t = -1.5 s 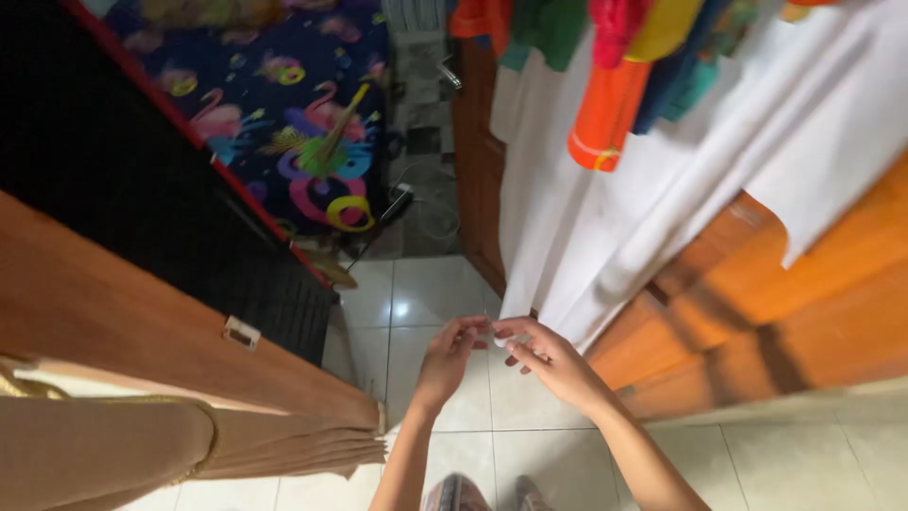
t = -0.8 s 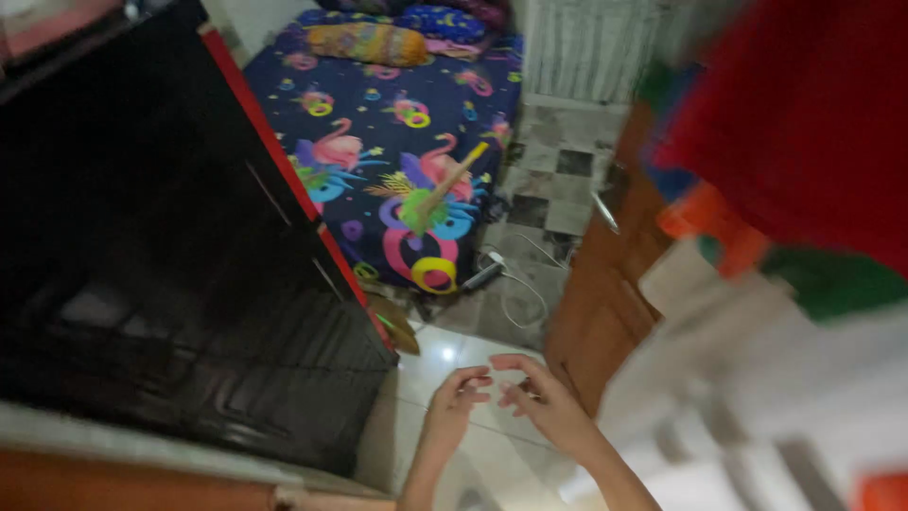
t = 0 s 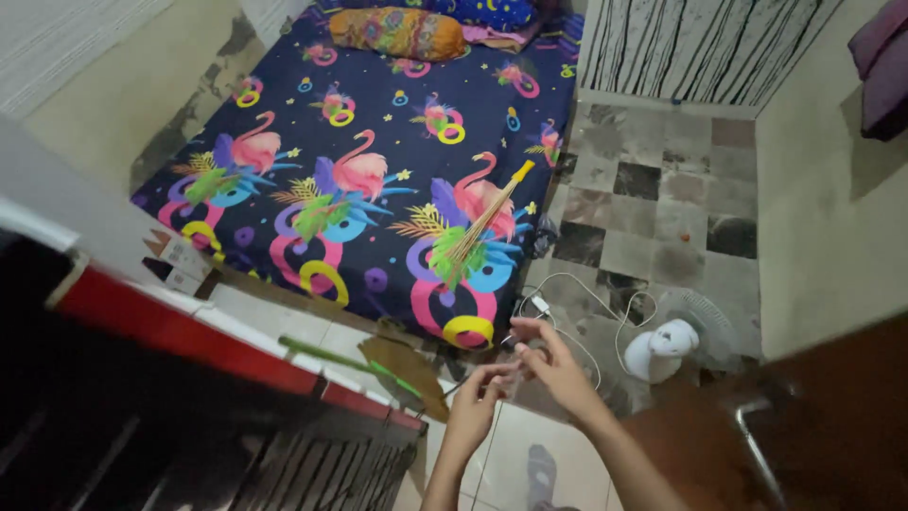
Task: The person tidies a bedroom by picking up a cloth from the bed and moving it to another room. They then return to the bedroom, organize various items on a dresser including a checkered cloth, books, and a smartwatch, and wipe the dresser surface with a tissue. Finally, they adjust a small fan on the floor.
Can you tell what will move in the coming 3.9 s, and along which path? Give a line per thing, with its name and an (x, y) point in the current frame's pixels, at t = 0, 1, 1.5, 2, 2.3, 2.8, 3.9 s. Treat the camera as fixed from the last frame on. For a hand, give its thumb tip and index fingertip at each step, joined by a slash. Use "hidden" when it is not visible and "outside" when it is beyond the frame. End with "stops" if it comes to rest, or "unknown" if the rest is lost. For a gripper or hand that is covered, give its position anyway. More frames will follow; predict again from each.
dark blue patterned cloth: (545, 236) (545, 236) (545, 236) (545, 236) (545, 236) (546, 235) (522, 180)
left hand: (500, 381)/(509, 373) (532, 212)/(536, 200) (537, 195)/(542, 185) (549, 210)/(549, 201) (533, 237)/(531, 228) (526, 230)/(530, 221) (500, 184)/(505, 186)
right hand: (521, 351)/(514, 323) (595, 203)/(599, 193) (600, 222)/(602, 216) (582, 237)/(575, 232) (564, 257)/(560, 248) (542, 257)/(542, 258) (565, 199)/(556, 207)

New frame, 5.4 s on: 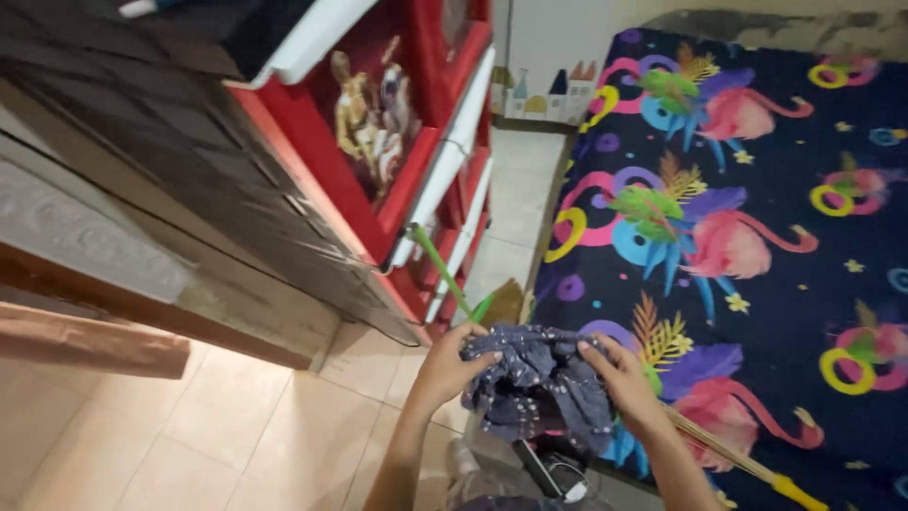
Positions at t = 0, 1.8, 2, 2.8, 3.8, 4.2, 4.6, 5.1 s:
dark blue patterned cloth: (539, 383) (291, 382) (275, 365) (100, 437) (59, 326) (75, 290) (70, 265) (164, 254)
left hand: (492, 361)/(486, 340) (201, 366)/(217, 367) (175, 356)/(198, 346) outside outside outside outside (6, 166)/(14, 171)

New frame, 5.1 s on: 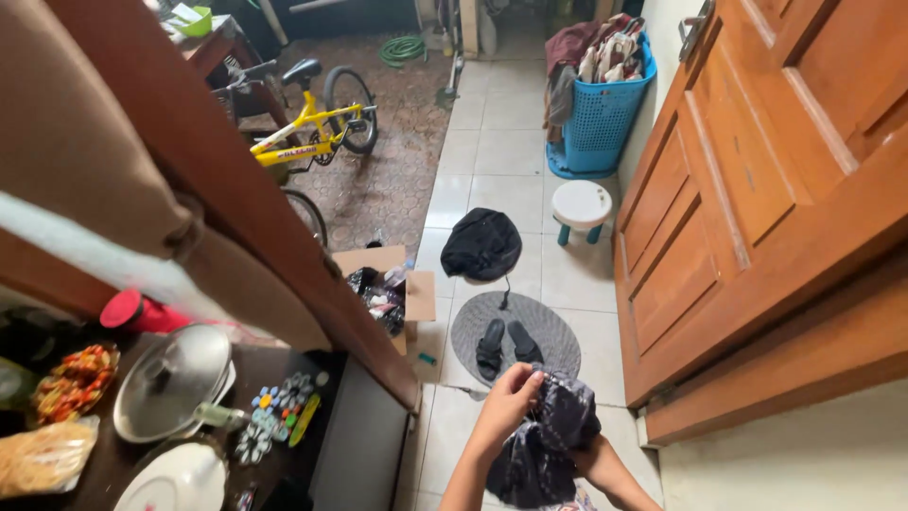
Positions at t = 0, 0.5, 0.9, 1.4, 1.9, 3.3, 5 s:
dark blue patterned cloth: (546, 433) (595, 210) (627, 39) (627, 39) (627, 39) hidden hidden
left hand: (537, 377)/(542, 381) (554, 213)/(546, 210) (557, 202)/(562, 205) (609, 258)/(616, 259) (719, 432)/(733, 434) outside outside
right hand: (566, 481)/(567, 427) (614, 143)/(618, 125) (587, 110)/(583, 107) (638, 285)/(627, 279) (737, 460)/(728, 439) outside outside

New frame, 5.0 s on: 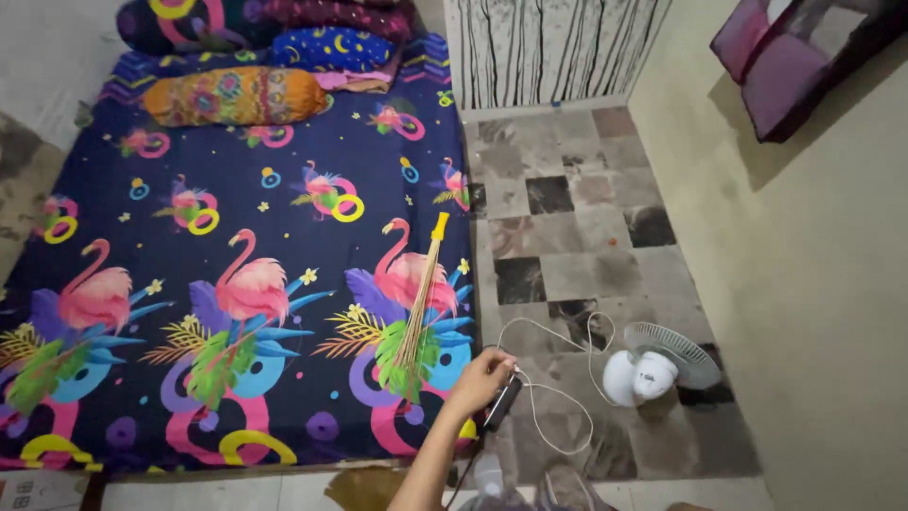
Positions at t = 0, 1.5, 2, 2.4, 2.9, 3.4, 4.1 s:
left hand: (511, 366)/(512, 362) outside outside unknown
right hand: (653, 504)/(661, 505) (414, 481)/(403, 490) outside outside unknown

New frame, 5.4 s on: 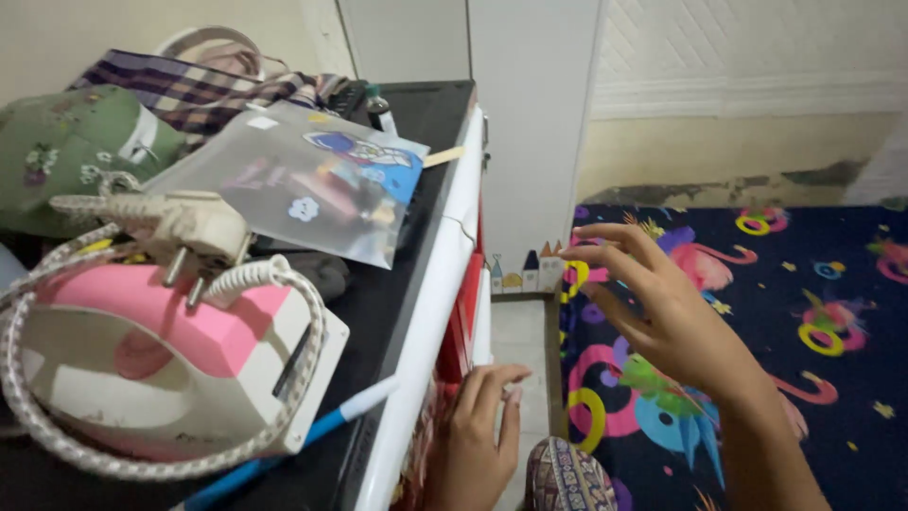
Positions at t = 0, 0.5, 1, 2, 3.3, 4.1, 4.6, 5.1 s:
purple checkered cloth: (206, 92) (206, 92) (206, 92) (206, 92) (188, 9) outside (233, 68) outside
right hand: (587, 295)/(559, 254) (482, 113)/(463, 102) (418, 40)/(403, 43) (288, 28)/(270, 39) outside outside (232, 16)/(220, 44) outside

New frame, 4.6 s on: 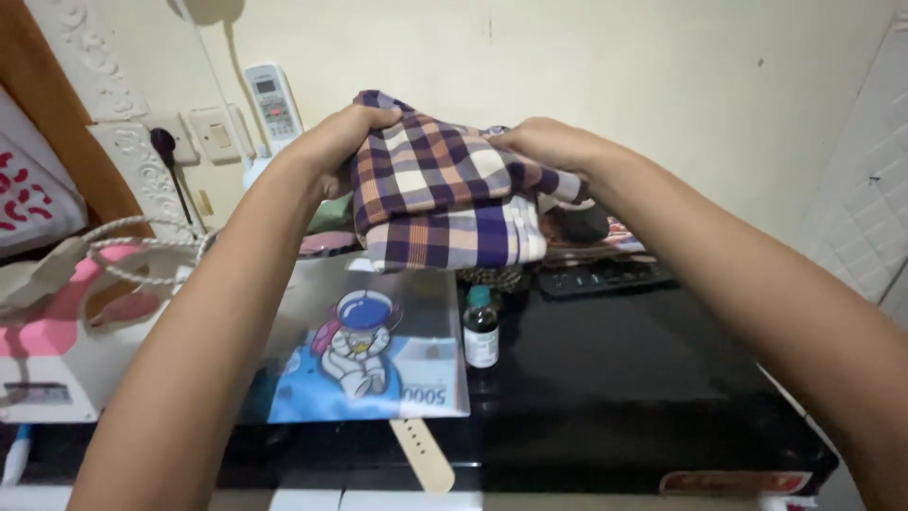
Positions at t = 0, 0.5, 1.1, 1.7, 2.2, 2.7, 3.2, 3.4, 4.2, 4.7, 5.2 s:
purple checkered cloth: (447, 185) (378, 117) (307, 105) (317, 129) (330, 130) (366, 144) (410, 132) (438, 138) (449, 149) (353, 112) (290, 112)
white headphones: (527, 180) (527, 180) (520, 168) (505, 140) (562, 143) stops
pink fabric item with straps: (558, 183) (558, 183) (558, 183) (558, 183) (558, 183) (549, 186) (562, 125) (587, 94) (556, 178) (555, 89) (445, 158)
left hand: (390, 116)/(391, 133) (289, 26)/(289, 6) (208, 23)/outside (229, 74)/(199, 58) (257, 67)/(223, 48) (296, 79)/(268, 66) (352, 64)/(326, 55) (385, 72)/(356, 64) (399, 77)/(382, 73) (286, 47)/(271, 39) (187, 47)/(158, 40)
right hand: (480, 144)/(488, 160) (554, 55)/(555, 25) (558, 139)/(563, 153) (523, 125)/(522, 132) (522, 137)/(514, 142) (561, 175)/(549, 172) (589, 113)/(577, 104) (628, 87)/(616, 79) (565, 159)/(559, 150) (591, 74)/(580, 67) (453, 141)/(449, 126)

